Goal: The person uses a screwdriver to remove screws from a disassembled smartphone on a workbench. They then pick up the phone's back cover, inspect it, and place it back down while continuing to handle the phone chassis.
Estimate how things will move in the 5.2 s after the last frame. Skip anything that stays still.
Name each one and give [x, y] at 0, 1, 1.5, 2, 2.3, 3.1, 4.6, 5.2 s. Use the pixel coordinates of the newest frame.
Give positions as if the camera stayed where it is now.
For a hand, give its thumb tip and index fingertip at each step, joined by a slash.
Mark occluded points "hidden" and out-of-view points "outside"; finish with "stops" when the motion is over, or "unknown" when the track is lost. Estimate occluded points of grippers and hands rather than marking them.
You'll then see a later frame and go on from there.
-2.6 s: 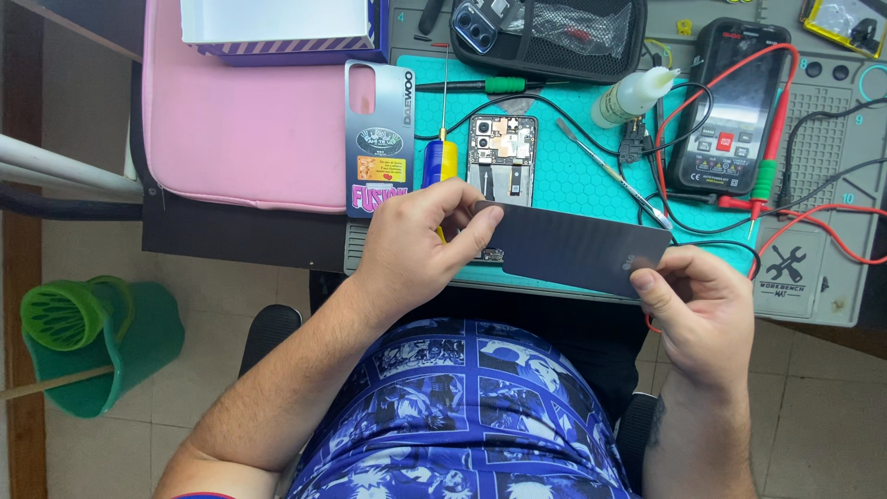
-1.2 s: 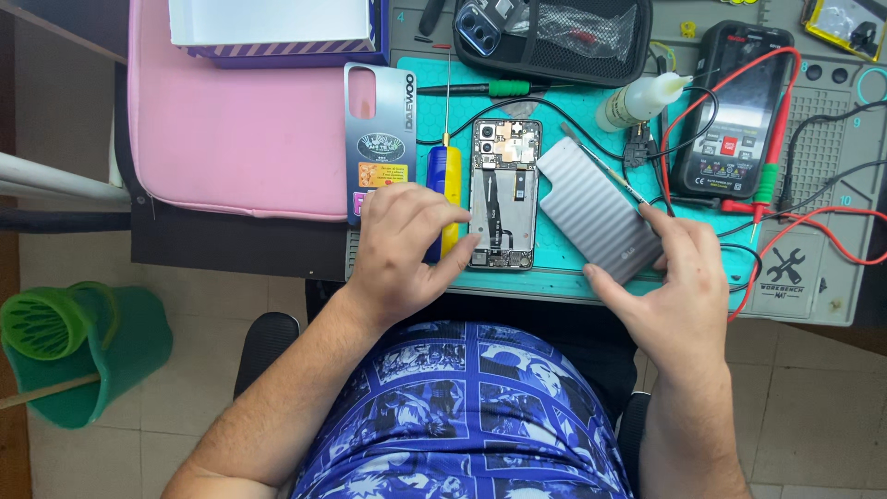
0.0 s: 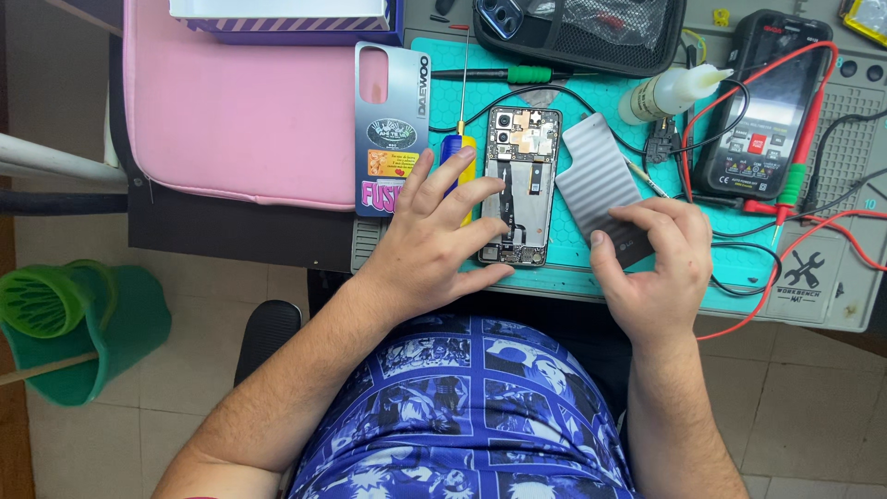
yellow and blue electric screwdriver: [459, 172] [447, 174] [446, 174] [447, 174] [447, 175] [424, 164] [433, 151] [433, 151]
left hand: [512, 269]/[498, 237] [514, 257]/[473, 225] [496, 230]/[476, 213] [487, 229]/[477, 218] [457, 225]/[476, 217] [442, 211]/[460, 216] [469, 211]/[466, 200] [465, 215]/[467, 204]
right hand: [601, 231]/[616, 215] [586, 234]/[597, 214] [584, 235]/[595, 219] [582, 236]/[593, 220] stops

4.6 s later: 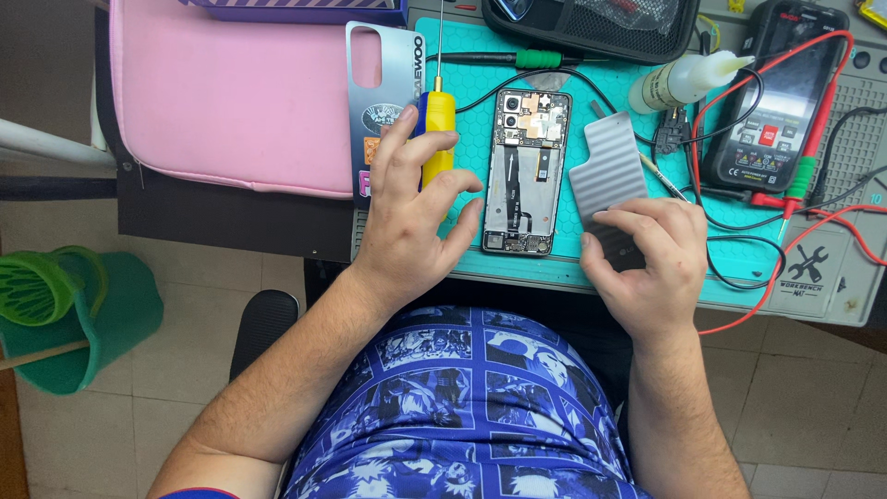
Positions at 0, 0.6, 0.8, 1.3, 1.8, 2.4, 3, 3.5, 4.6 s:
left hand: [474, 200]/[472, 189] [470, 204]/[472, 193] [472, 206]/[474, 195] [483, 218]/[480, 205] [482, 217]/[479, 206] [508, 250]/[499, 220] [511, 252]/[493, 230] [517, 259]/[498, 238] [519, 252]/[501, 225]
right hand: [586, 228]/[599, 213] [586, 227]/[599, 217] [585, 228]/[598, 215] [584, 227]/[597, 217] [583, 228]/[598, 219] [582, 228]/[597, 216] [572, 248]/[589, 203] [558, 293]/[582, 224] [557, 236]/[562, 231]

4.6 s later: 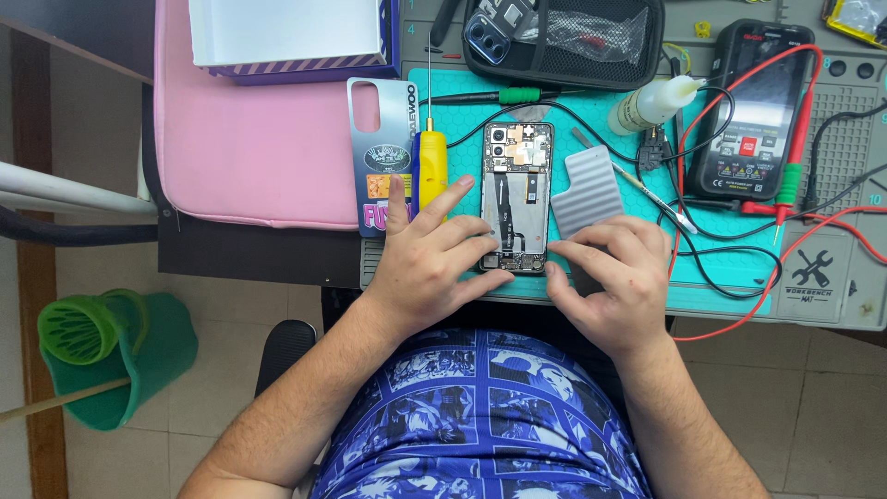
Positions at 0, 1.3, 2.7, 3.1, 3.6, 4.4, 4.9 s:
right hand: [549, 255]/[551, 249] [552, 256]/[555, 246] [528, 276]/[530, 245] [511, 284]/[514, 236] [512, 287]/[515, 239] [513, 288]/[532, 239] [516, 281]/[538, 235]

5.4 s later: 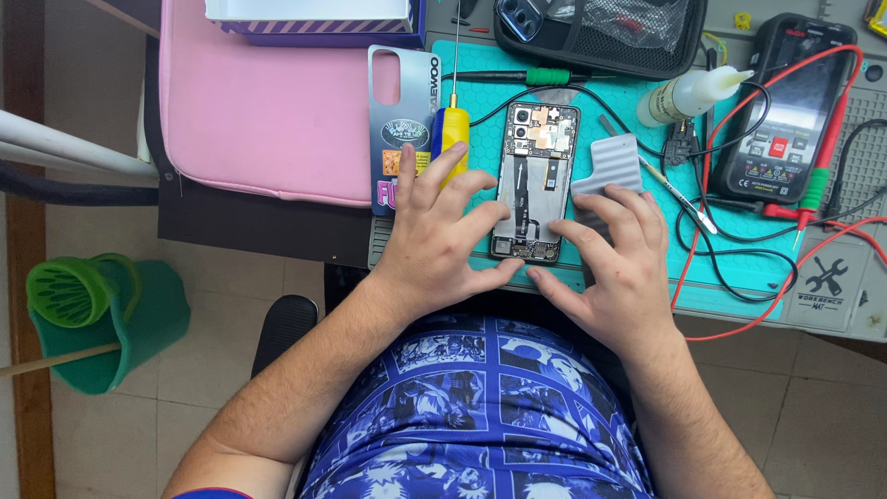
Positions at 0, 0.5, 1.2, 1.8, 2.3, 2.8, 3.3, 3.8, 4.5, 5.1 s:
left hand: [523, 261]/[502, 216] [523, 261]/[506, 214] [523, 260]/[513, 195] [529, 266]/[514, 208] [523, 293]/[485, 231] [536, 275]/[499, 298] [528, 273]/[511, 279] [529, 282]/[518, 284] [537, 302]/[518, 293] [546, 331]/[549, 223]
right hand: [531, 269]/[554, 227] [531, 268]/[555, 224] [534, 267]/[556, 224] [538, 265]/[561, 221] [586, 259]/[624, 221] [619, 254]/[604, 252] [620, 253]/[604, 253] [686, 266]/[671, 282] [620, 231]/[639, 273] [614, 233]/[634, 271]

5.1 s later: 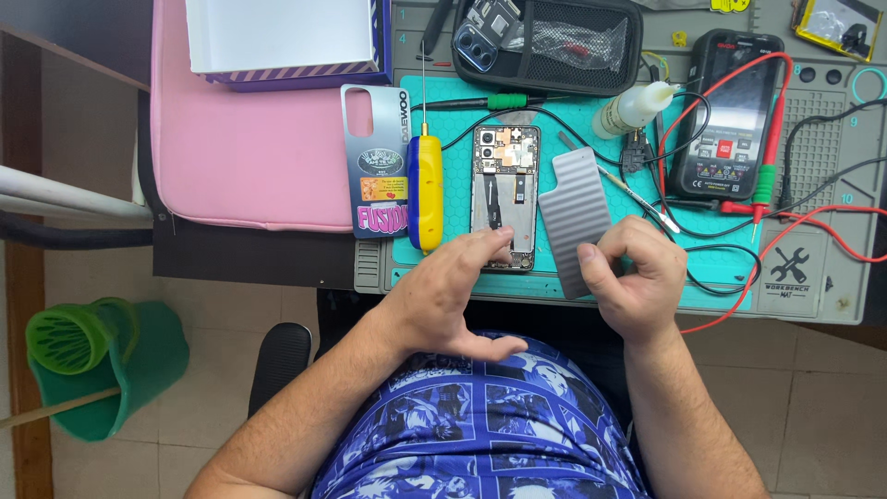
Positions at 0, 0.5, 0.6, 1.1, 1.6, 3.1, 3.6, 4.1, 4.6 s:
left hand: [524, 337]/[515, 233] [517, 289]/[498, 207] [514, 280]/[499, 214] [513, 275]/[504, 210] [503, 278]/[479, 200] [503, 273]/[495, 239] [492, 272]/[489, 224] [449, 219]/[429, 167] [431, 229]/[404, 144]
right hand: [579, 239]/[602, 274] [592, 249]/[594, 273] [586, 246]/[594, 269] [522, 272]/[522, 244] [537, 277]/[519, 237] [586, 245]/[577, 250] [573, 249]/[568, 257] stops

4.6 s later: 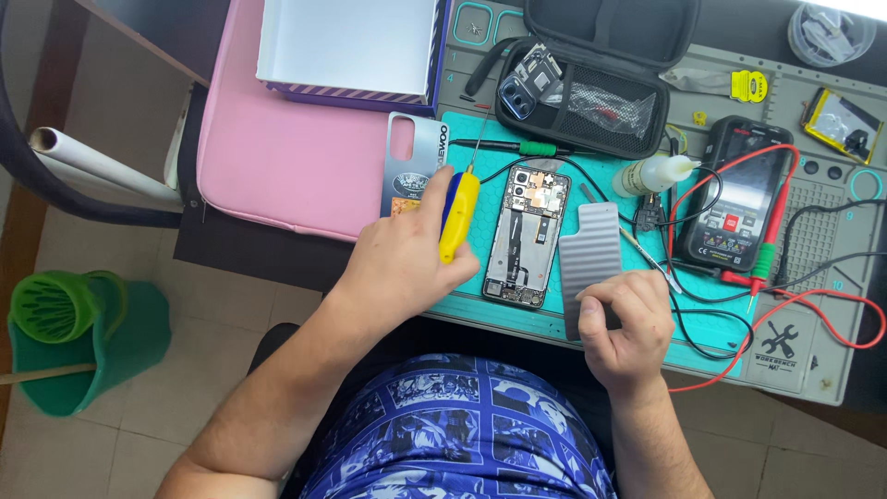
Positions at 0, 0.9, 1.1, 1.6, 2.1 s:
yellow and blue electric screwdriver: [459, 209] [479, 301] [483, 303] [505, 295] [526, 305]
left hand: [459, 257]/[444, 175] [479, 319]/[514, 317] [474, 316]/[510, 313] [491, 323]/[517, 258] [527, 340]/[538, 286]
right hand: [585, 298]/[578, 302] [640, 355]/[616, 353] [543, 370]/[527, 365] [502, 366]/[503, 344] [543, 337]/[537, 312]

